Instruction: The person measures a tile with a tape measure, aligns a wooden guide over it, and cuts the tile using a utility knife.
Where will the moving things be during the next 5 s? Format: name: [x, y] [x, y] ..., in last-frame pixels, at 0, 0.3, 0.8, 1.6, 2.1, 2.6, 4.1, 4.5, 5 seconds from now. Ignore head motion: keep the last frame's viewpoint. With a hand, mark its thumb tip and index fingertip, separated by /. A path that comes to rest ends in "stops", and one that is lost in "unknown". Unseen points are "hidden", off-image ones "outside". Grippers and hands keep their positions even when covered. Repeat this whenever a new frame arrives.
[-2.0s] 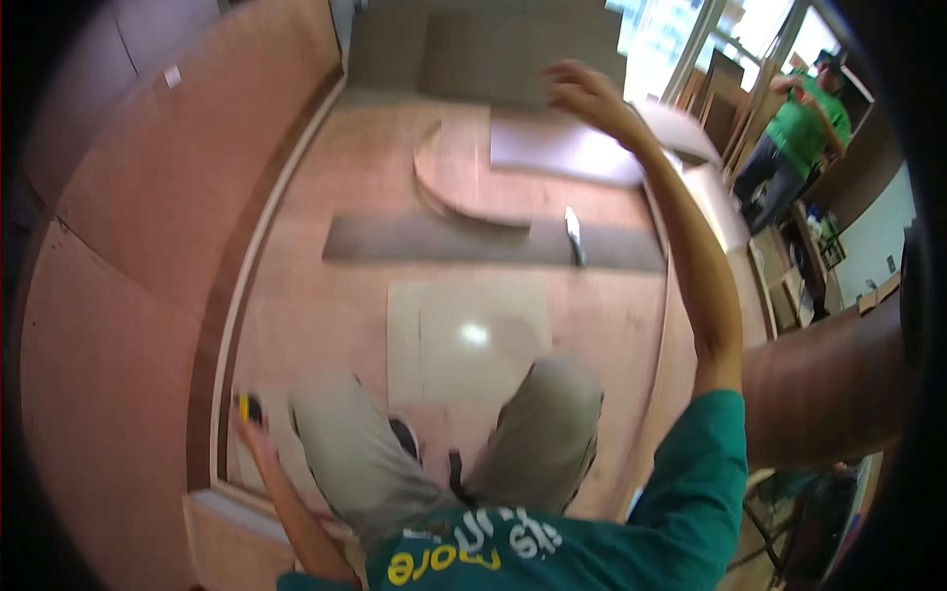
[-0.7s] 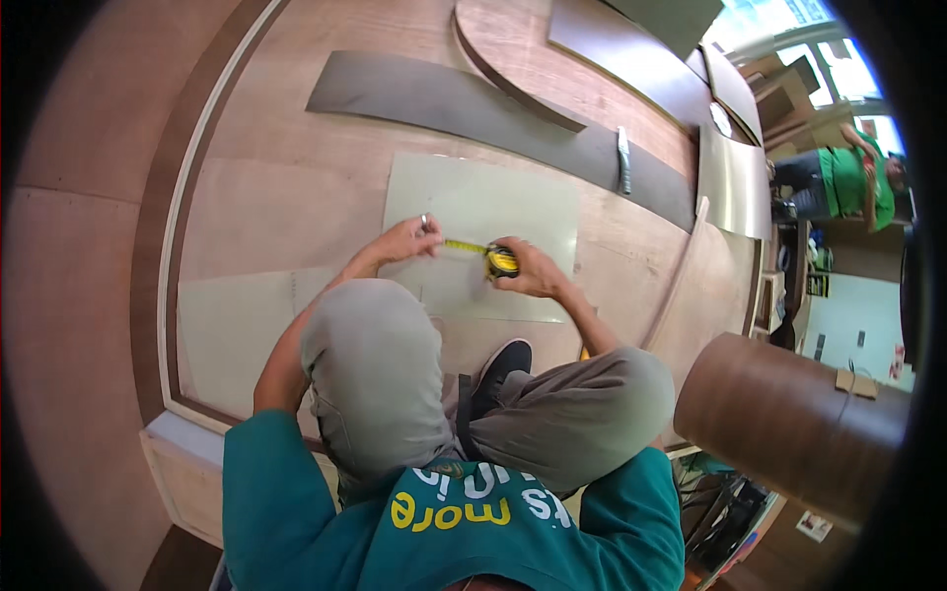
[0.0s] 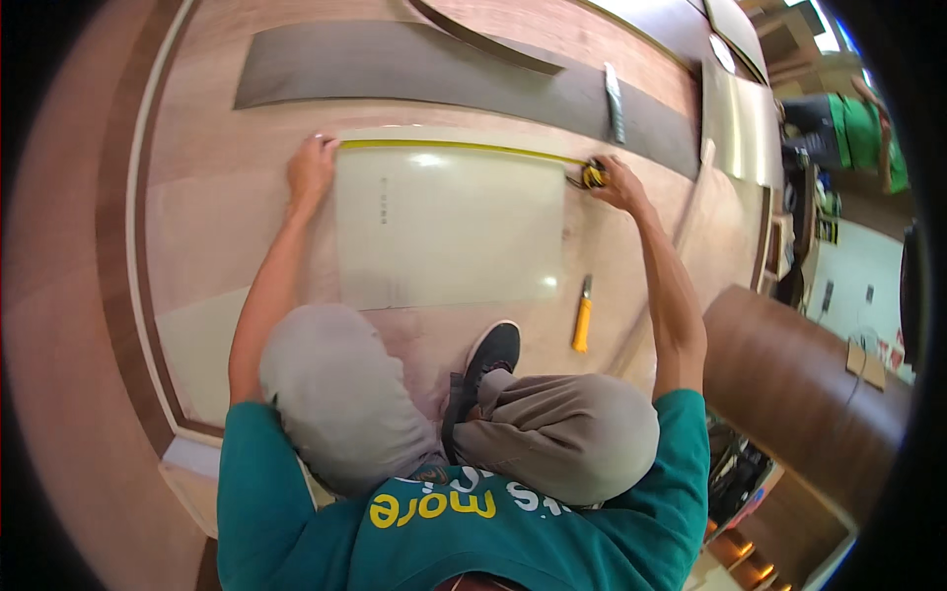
yellow and black tape measure: [593, 174] [598, 177] [587, 164] [582, 162] [581, 160] [599, 169] [574, 170] stops
left hand: [336, 141]/[330, 142] [339, 135]/[333, 135] [337, 137]/[337, 135] [333, 135]/[333, 132] [335, 135]/[335, 132] [348, 131]/[347, 129] [332, 133]/[333, 132] stops
right hand: [597, 191]/[597, 158] [598, 195]/[599, 161] [589, 180]/[590, 146] [576, 167]/[582, 142] [574, 170]/[583, 145] [851, 429]/[880, 388] [579, 157]/[575, 157] stops

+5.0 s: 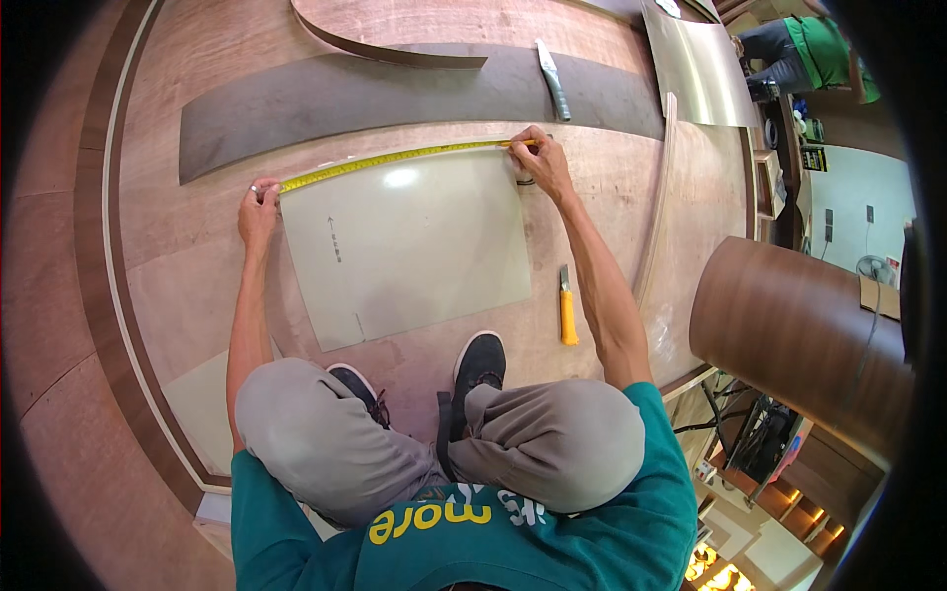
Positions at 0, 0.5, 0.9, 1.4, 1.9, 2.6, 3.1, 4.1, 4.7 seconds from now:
yellow and black tape measure: [522, 157] [523, 156] [536, 151] [544, 193] [550, 300] [553, 290] [564, 283] [565, 282] [557, 288]
yellow pencil: [524, 143] [526, 141] [561, 130] [564, 198] [562, 263] [565, 256] [559, 292] [543, 290] [583, 260]
left hand: [273, 188]/[276, 185] [274, 189]/[276, 186] [276, 188]/[277, 184] [269, 214]/[271, 213] [308, 321]/[308, 317] stops
right hand: [517, 145]/[517, 145] [517, 145]/[516, 145] [556, 134]/[549, 125] [549, 184]/[553, 155] [552, 305]/[557, 275] [554, 290]/[560, 262] [547, 289]/[542, 286] [543, 289]/[546, 288] [564, 279]/[569, 268]

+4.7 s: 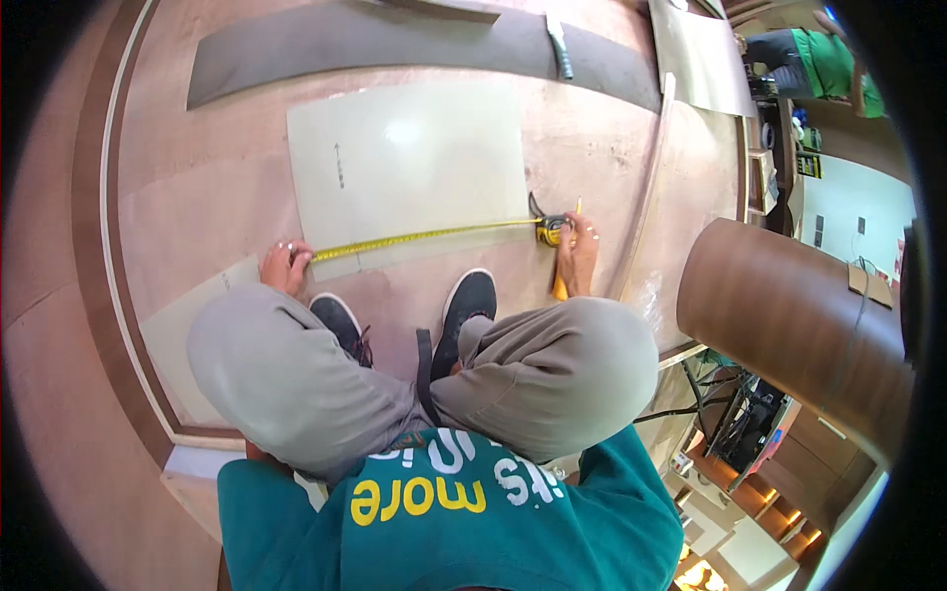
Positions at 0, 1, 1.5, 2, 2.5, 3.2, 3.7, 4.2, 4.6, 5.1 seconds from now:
yellow and black tape measure: [553, 230] [422, 161] [325, 222] [171, 255] [166, 274] [146, 313] stops
left hand: [304, 255]/[303, 252] [341, 192]/[338, 167] [336, 192]/[334, 173] [179, 239]/[163, 227] [151, 234]/[130, 228] outside [332, 23]/outside [340, 33]/[344, 13] [338, 37]/[342, 19] [338, 27]/[346, 4]
right hand: [559, 229]/[565, 218] [428, 167]/[430, 123] [386, 158]/[378, 133] unknown

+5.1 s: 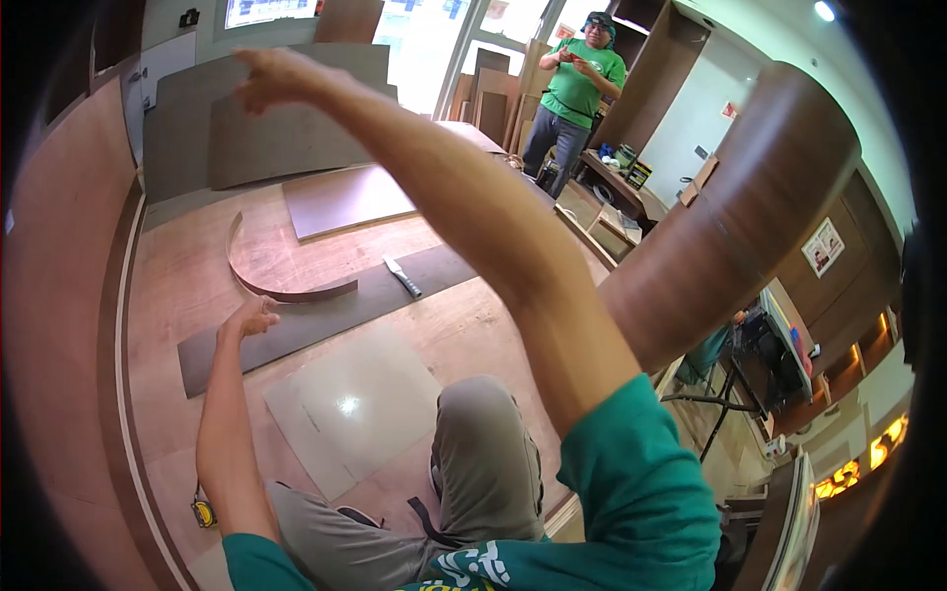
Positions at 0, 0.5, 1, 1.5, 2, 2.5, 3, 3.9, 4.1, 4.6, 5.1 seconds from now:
left hand: [278, 321]/[275, 305] [285, 324]/[282, 308] [286, 326]/[282, 310] [296, 324]/[294, 315] [285, 324]/[285, 312] [266, 328]/[278, 315] [296, 330]/[294, 319] [289, 330]/[287, 317] stops
right hand: [245, 94]/[245, 53] [364, 100]/[378, 88] [312, 204]/[321, 164] [258, 362]/[242, 348] [231, 379]/[231, 370] [226, 371]/[232, 358] [305, 159]/[290, 127] [328, 368]/[299, 345] [328, 366]/[304, 342] [337, 326]/[324, 294] [386, 277]/[380, 244]

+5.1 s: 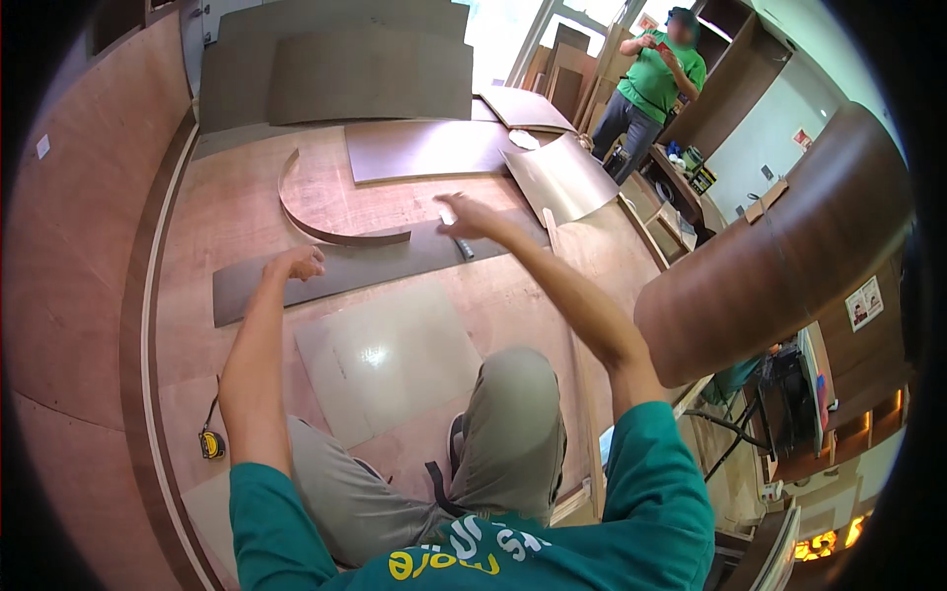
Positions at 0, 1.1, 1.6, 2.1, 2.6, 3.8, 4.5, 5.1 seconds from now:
left hand: [333, 275]/[332, 263] [339, 272]/[339, 257] [340, 273]/[339, 260] [349, 273]/[348, 261] [341, 273]/[341, 260] [350, 272]/[352, 259] [345, 273]/[345, 260] [339, 269]/[339, 256]
right hand: [446, 236]/[445, 202] [385, 346]/[391, 351] [381, 320]/[368, 314] [464, 138]/[469, 113] [470, 176]/[475, 155] [359, 280]/[347, 246] [369, 296]/[358, 262] [370, 304]/[358, 275]

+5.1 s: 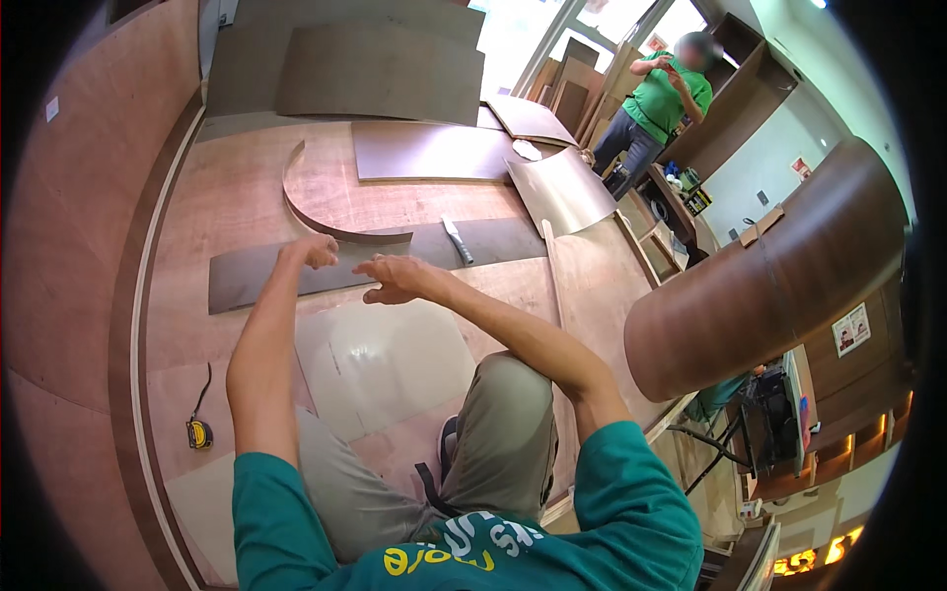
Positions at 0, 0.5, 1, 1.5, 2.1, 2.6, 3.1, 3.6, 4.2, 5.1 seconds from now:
left hand: [333, 263]/[333, 250] [333, 265]/[333, 251] [333, 267]/[332, 252] [335, 265]/[335, 252] [330, 263]/[330, 250] [330, 264]/[330, 251] [333, 269]/[334, 256] [322, 268]/[322, 255] [305, 272]/[303, 257] [302, 285]/[299, 274]
right hand: [366, 301]/[356, 271] [370, 304]/[360, 277] [371, 307]/[362, 280] [382, 295]/[371, 270] [540, 38]/outside [387, 243]/[382, 217] [392, 310]/[385, 290] [384, 260]/[377, 220] [472, 310]/[474, 292] [489, 391]/[502, 378]

